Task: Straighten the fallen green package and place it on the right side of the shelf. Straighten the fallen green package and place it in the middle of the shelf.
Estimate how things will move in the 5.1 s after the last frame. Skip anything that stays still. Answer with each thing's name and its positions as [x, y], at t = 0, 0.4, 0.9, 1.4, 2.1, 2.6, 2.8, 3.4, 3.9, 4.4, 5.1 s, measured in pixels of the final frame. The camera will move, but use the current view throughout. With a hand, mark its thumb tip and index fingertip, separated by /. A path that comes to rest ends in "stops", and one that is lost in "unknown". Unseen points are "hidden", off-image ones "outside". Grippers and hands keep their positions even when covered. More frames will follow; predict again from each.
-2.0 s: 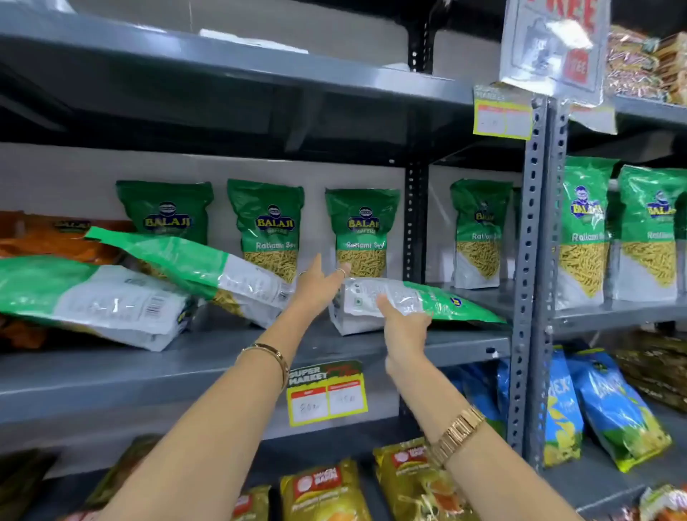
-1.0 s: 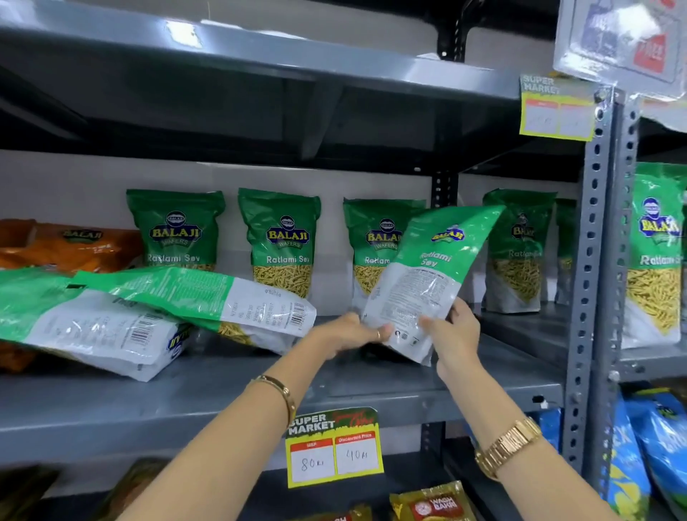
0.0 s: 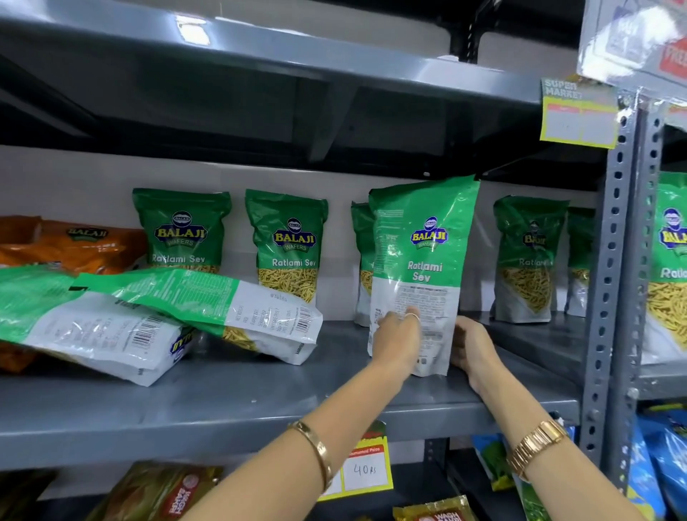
green Balaji Ratlami Sev package: [420, 276] [417, 273] [415, 267] [417, 270] [441, 273] [448, 273] stops
green Balaji Ratlami Sev package: [213, 307] [213, 307] [213, 307] [213, 307] [213, 307] [213, 307] [213, 307] [223, 309] [259, 277] [281, 266] [282, 269]
left hand: [409, 305]/[398, 310] [384, 293]/[399, 316] [420, 312]/[378, 317] [396, 314]/[371, 319] [418, 332]/[386, 330] [339, 309]/[312, 292] [271, 310]/[231, 300] [238, 300]/[211, 332] [268, 285]/[255, 282] [262, 260]/[276, 268] [246, 264]/[291, 285]
right hand: [445, 321]/[429, 321] [452, 309]/[447, 327] [436, 307]/[422, 314] [424, 316]/[445, 311] [461, 327]/[472, 316] [438, 275]/[442, 248] [356, 274]/[352, 254] [267, 284]/[267, 302] [297, 284]/[292, 301] [298, 309]/[316, 318] [317, 287]/[303, 303]

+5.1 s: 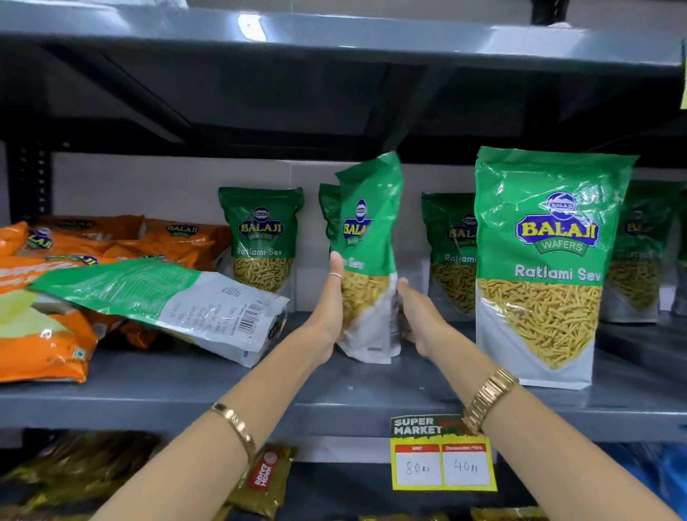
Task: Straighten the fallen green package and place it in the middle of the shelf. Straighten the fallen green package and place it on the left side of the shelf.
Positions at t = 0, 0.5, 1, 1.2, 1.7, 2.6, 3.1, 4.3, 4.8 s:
green Balaji Ratlami Sev package: [366, 261] [371, 262] [375, 257] [375, 257] [388, 259] [395, 265] stops
green Balaji Ratlami Sev package: [166, 303] [166, 303] [166, 303] [166, 303] [166, 303] [166, 303] [178, 305] [239, 261] [231, 259]
left hand: [337, 256]/[379, 277] [325, 254]/[316, 279] [347, 279]/[327, 293] [346, 280]/[324, 292] [353, 289]/[323, 297] [270, 283]/[260, 272] [178, 307]/[127, 330] [208, 291]/[225, 266] [187, 264]/[204, 263]
right hand: [400, 279]/[383, 295] [411, 292]/[404, 302] [409, 279]/[401, 297] [406, 279]/[405, 297] [425, 290]/[431, 302] [404, 288]/[429, 245] [249, 277]/[261, 252] [233, 316]/[273, 309] [225, 309]/[244, 281]

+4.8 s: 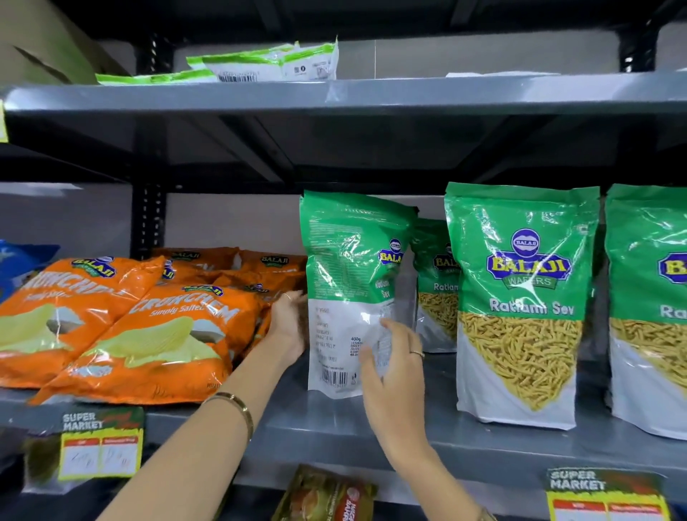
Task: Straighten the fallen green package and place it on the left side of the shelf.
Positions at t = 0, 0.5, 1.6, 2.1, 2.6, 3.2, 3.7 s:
green Balaji Ratlami Sev package: [352, 293] [341, 296] [354, 291] [352, 291] [345, 293] [342, 294] [338, 293]
left hand: [307, 297]/[326, 296] [321, 310]/[336, 309] [336, 308]/[316, 310] [341, 331]/[321, 319] [330, 344]/[309, 324] [326, 352]/[304, 325] [324, 352]/[276, 313]
right hand: [362, 344]/[376, 316] [371, 287]/[375, 284] [382, 343]/[374, 325] [355, 359]/[381, 336] [351, 375]/[380, 335] [350, 383]/[365, 346] [354, 380]/[376, 344]

